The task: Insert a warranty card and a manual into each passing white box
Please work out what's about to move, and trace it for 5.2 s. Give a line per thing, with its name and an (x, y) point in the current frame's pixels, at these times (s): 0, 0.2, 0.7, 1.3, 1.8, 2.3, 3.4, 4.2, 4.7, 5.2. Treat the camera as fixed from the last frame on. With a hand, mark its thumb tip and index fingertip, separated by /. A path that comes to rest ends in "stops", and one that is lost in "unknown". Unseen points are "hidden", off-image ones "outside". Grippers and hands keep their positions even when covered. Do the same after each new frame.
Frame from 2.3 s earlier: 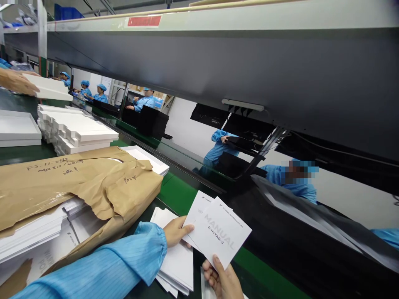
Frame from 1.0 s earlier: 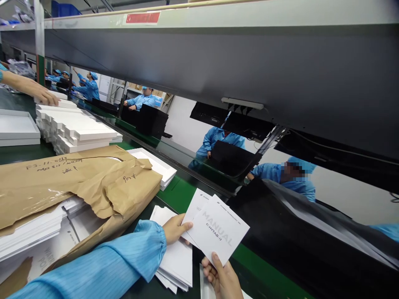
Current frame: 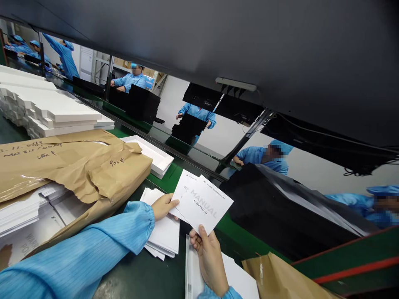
white warranty card: (184, 194) (184, 194) (184, 193) (189, 194) (189, 193) (188, 192) (188, 193) (186, 187) (179, 179) (174, 172)
white manual booklet: (206, 206) (206, 206) (206, 205) (212, 206) (209, 207) (209, 206) (210, 206) (213, 211) stops
left hand: (182, 200)/(184, 201) (183, 200)/(184, 201) (183, 200)/(185, 200) (183, 203)/(183, 203) (183, 202)/(181, 203) (182, 202)/(181, 203) (182, 202)/(182, 203) (171, 189)/(171, 189) unknown
right hand: (202, 224)/(196, 227) (202, 223)/(196, 226) (201, 223)/(197, 226) (205, 223)/(200, 225) (203, 223)/(199, 226) (202, 222)/(198, 227) (201, 222)/(198, 226) (205, 223)/(203, 225) (210, 226)/(205, 227) (212, 221)/(209, 225)

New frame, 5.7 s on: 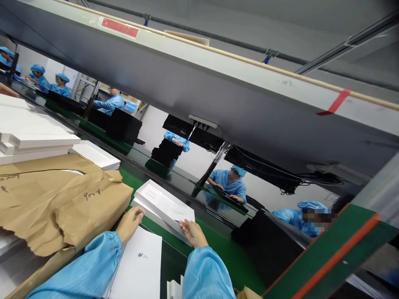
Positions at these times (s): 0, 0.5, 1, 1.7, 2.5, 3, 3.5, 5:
white warranty card: (138, 264) (138, 264) (138, 264) (138, 264) (138, 267) (139, 266) (161, 251) (161, 242)
white manual booklet: hidden hidden hidden outside outside outside outside (189, 244)
left hand: (142, 213)/(144, 215) (139, 216)/(141, 218) (138, 217)/(140, 219) (135, 213)/(138, 215) (144, 235)/(146, 231) (148, 223)/(147, 226) unknown
right hand: (183, 214)/(181, 214) (182, 226)/(181, 224) (188, 227)/(185, 226) (156, 262)/(162, 251) outside/(140, 280) (148, 298)/(157, 266) outside/(171, 260) (203, 280)/(194, 261)

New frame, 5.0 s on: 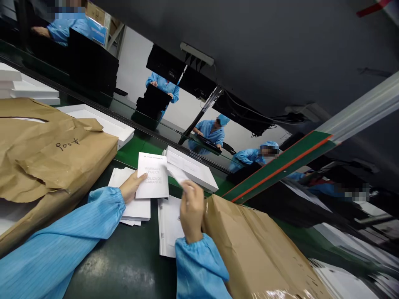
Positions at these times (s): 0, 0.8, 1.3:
white warranty card: (153, 176) (148, 168) (154, 172)
white manual booklet: (177, 174) (165, 183) (172, 180)
left hand: (150, 174)/(152, 168) (153, 179)/(148, 167) (157, 182)/(158, 174)
right hand: (188, 194)/(181, 184) (173, 190)/(180, 178) (176, 189)/(175, 183)

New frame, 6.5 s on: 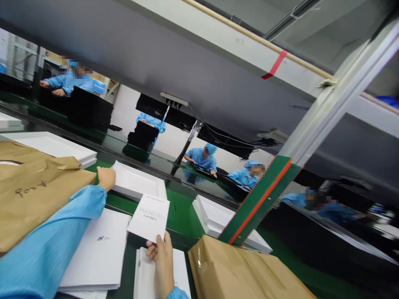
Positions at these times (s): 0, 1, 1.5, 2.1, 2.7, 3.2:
white manual booklet: (150, 218) (160, 182) (156, 191) hidden hidden hidden
white warranty card: (98, 248) (98, 248) (98, 248) (100, 246) (128, 227) (128, 215)
left hand: (112, 174)/(112, 175) (113, 183)/(116, 179) (102, 192)/(107, 192) (101, 211)/(103, 212) (115, 211)/(120, 202) (119, 214)/(125, 209)
right hand: (160, 232)/(158, 231) (167, 187)/(168, 189) (160, 197)/(160, 198) (112, 257)/(120, 234) (149, 241)/(161, 222) (141, 255)/(140, 238)

